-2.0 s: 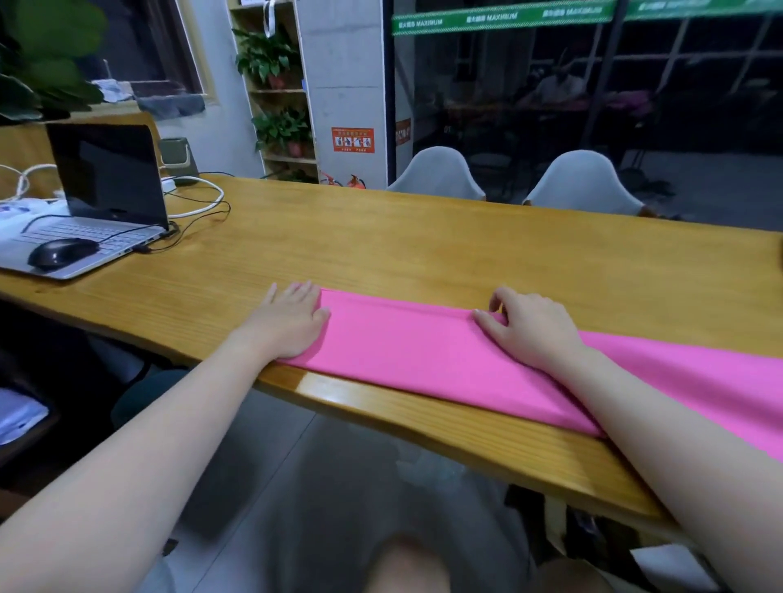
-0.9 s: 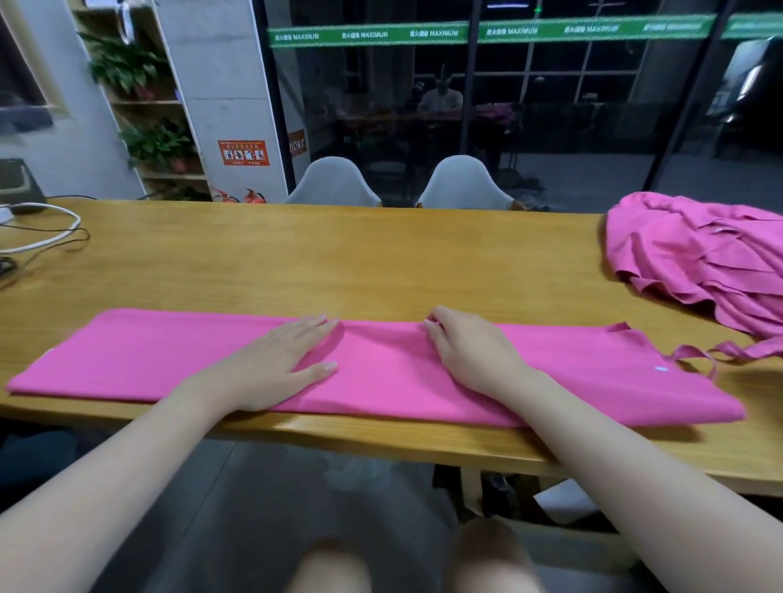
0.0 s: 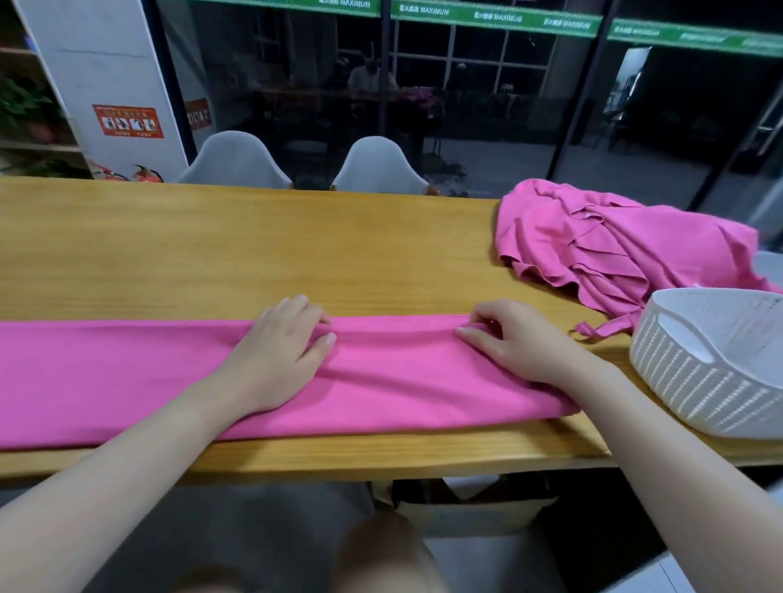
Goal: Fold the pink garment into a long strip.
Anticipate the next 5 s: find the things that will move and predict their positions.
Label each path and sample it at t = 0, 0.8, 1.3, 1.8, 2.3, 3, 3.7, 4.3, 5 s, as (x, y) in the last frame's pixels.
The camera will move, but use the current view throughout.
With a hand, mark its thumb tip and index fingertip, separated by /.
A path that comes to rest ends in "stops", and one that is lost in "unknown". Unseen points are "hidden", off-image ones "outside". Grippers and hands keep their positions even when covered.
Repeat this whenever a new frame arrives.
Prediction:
folded pink garment with strap: (208, 377) (230, 368) (225, 368) (227, 370) (212, 370) (172, 369) (216, 369) (248, 326) (265, 305)
left hand: (330, 336)/(323, 337) (325, 314)/(315, 323) (312, 298)/(294, 321) (316, 308)/(296, 321) (312, 307)/(294, 322) (323, 368)/(326, 320) (239, 355)/(254, 329) (273, 318)/(275, 285) (294, 311)/(286, 275)
right hand: (459, 330)/(482, 341) (492, 309)/(493, 300) (482, 307)/(492, 294) (453, 286)/(464, 277) (420, 342)/(441, 306) (360, 348)/(378, 311) (305, 343)/(368, 334) (302, 274)/(340, 251) (302, 256)/(333, 243)

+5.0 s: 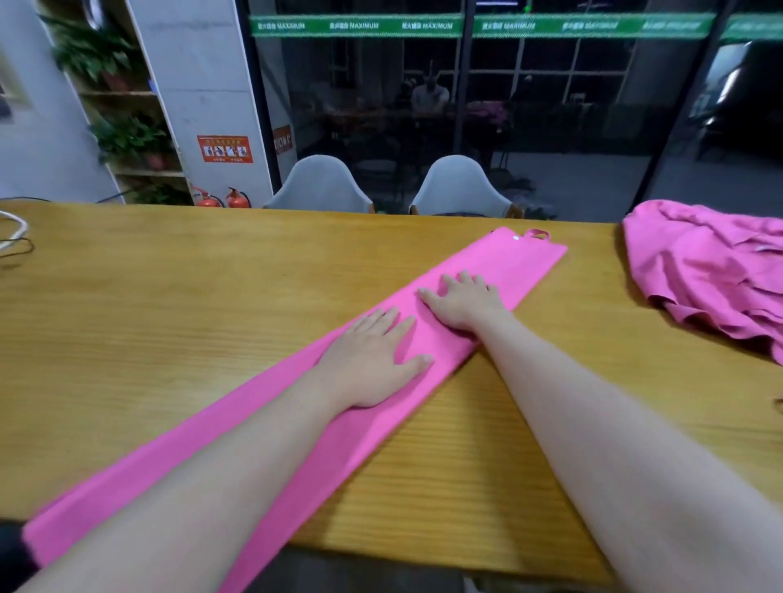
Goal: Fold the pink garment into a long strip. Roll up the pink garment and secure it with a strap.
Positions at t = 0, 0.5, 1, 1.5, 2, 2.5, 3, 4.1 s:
folded pink garment with strap: (385, 342) (358, 377) (396, 381) (427, 301) (428, 291) (434, 307) (433, 292) (428, 308)
left hand: (429, 356)/(412, 313) (321, 464)/(297, 377) (382, 459)/(355, 385) (440, 319)/(401, 290) (420, 324)/(404, 294) (405, 398)/(405, 366) (428, 383)/(409, 371) (393, 372)/(398, 367)
right hand: (422, 291)/(447, 275) (332, 359)/(384, 328) (369, 351)/(382, 314) (409, 275)/(408, 257) (417, 278)/(423, 260) (467, 399)/(456, 373) (472, 370)/(465, 376) (489, 369)/(470, 366)

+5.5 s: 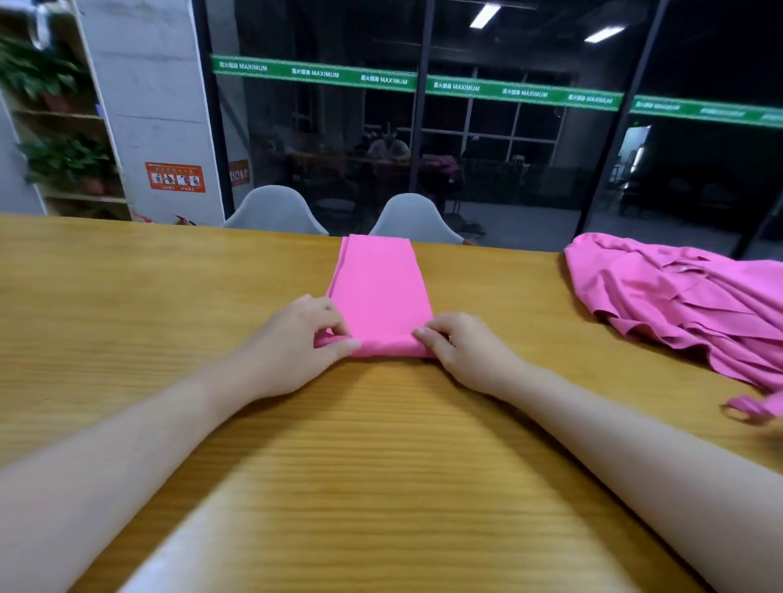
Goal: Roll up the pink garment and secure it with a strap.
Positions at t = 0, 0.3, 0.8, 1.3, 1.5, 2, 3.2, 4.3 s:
folded pink garment with strap: (379, 293) (393, 291) (401, 301) (400, 304) (397, 303) (397, 299) (402, 301) (393, 295)
left hand: (360, 347)/(346, 352) (371, 318)/(353, 342) (388, 333)/(379, 352) (391, 341)/(386, 342) (397, 356)/(381, 343) (384, 322)/(359, 345) (387, 338)/(382, 330) (389, 347)/(381, 314)
right hand: (418, 332)/(439, 357) (433, 331)/(441, 331) (457, 346)/(466, 341) (453, 346)/(451, 347) (453, 338)/(449, 341) (449, 341)/(448, 344) (455, 342)/(456, 333) (448, 325)/(450, 342)

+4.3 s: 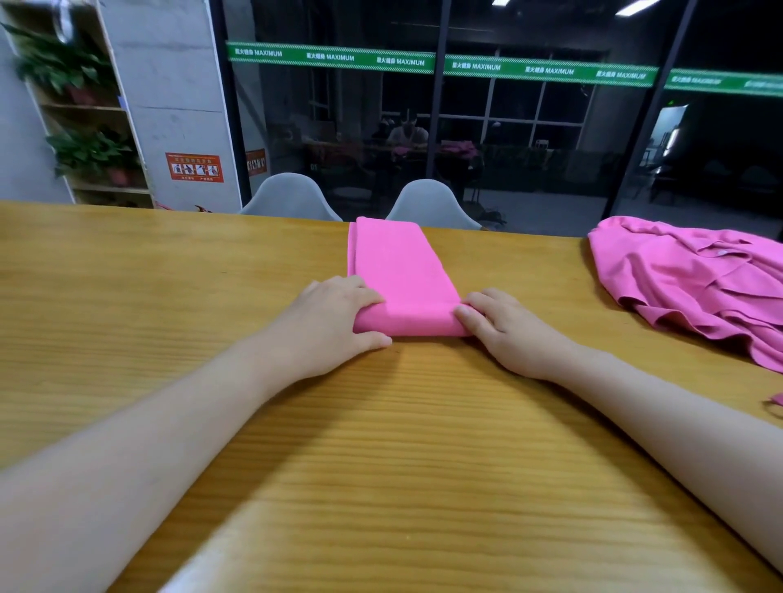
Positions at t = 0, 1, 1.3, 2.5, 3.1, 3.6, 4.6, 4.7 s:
folded pink garment with strap: (399, 279) (397, 279) (406, 289) (410, 280) (404, 287) (400, 289) (396, 300) (397, 301)
left hand: (394, 333)/(386, 298) (389, 309)/(381, 315) (389, 314)/(364, 341) (406, 315)/(387, 313) (417, 327)/(384, 317) (402, 331)/(374, 317) (412, 334)/(378, 333) (414, 332)/(381, 333)
right hand: (457, 310)/(461, 329) (458, 304)/(458, 323) (470, 316)/(477, 347) (462, 288)/(477, 323) (456, 294)/(479, 330) (456, 288)/(471, 323) (459, 308)/(469, 328) (457, 311)/(468, 331)

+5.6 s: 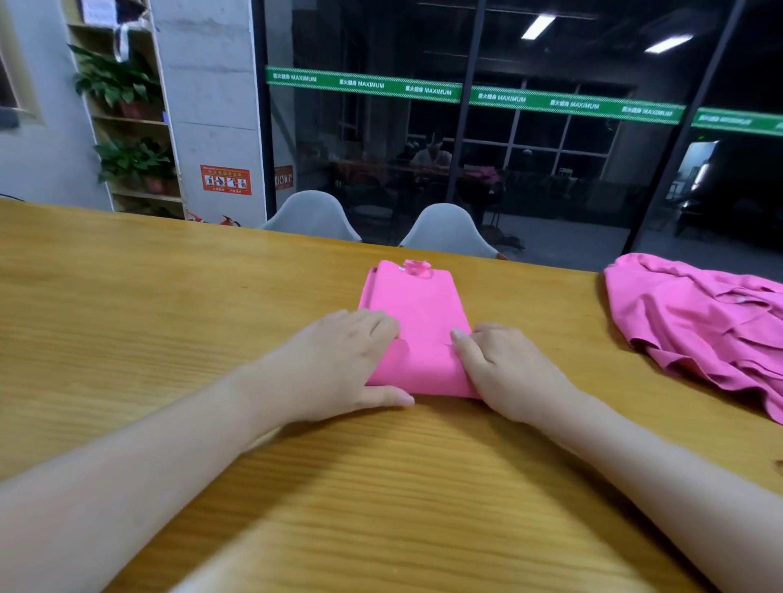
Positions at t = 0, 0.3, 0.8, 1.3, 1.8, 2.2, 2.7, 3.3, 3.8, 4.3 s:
folded pink garment with strap: (416, 337) (415, 336) (407, 330) (401, 330) (395, 329) (402, 338) (411, 349) stops
left hand: (415, 389)/(387, 343) (416, 376)/(390, 353) (415, 374)/(376, 354) (417, 378)/(390, 340) (412, 378)/(388, 325) (419, 385)/(392, 330) (411, 398)/(393, 338) (421, 388)/(389, 327) (419, 378)/(377, 324) (418, 383)/(377, 350)
right hand: (455, 329)/(484, 376) (459, 340)/(470, 360) (468, 321)/(470, 350) (463, 318)/(470, 353) (458, 314)/(466, 347) (455, 342)/(476, 362) (449, 325)/(479, 374) (450, 326)/(470, 359) (446, 324)/(467, 354) (433, 351)/(460, 357)

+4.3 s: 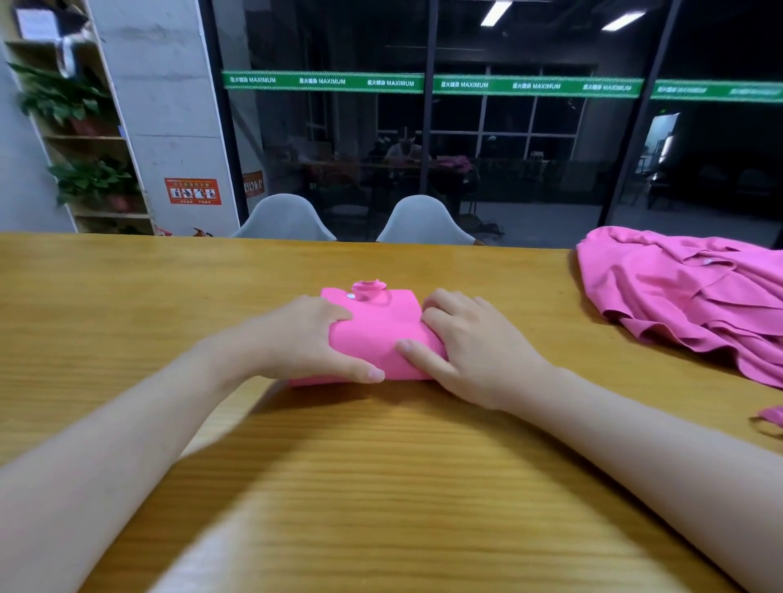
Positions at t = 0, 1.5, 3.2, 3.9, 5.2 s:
folded pink garment with strap: (373, 342) (386, 343) (386, 367) (389, 364) (378, 381)
left hand: (386, 378)/(344, 348) (385, 384)/(361, 326) (380, 414)/(368, 347) (381, 406)/(362, 348) (396, 418)/(358, 377)
right hand: (398, 343)/(431, 346) (405, 370)/(441, 348) (398, 395)/(430, 367) (393, 390)/(441, 361) (403, 421)/(414, 363)

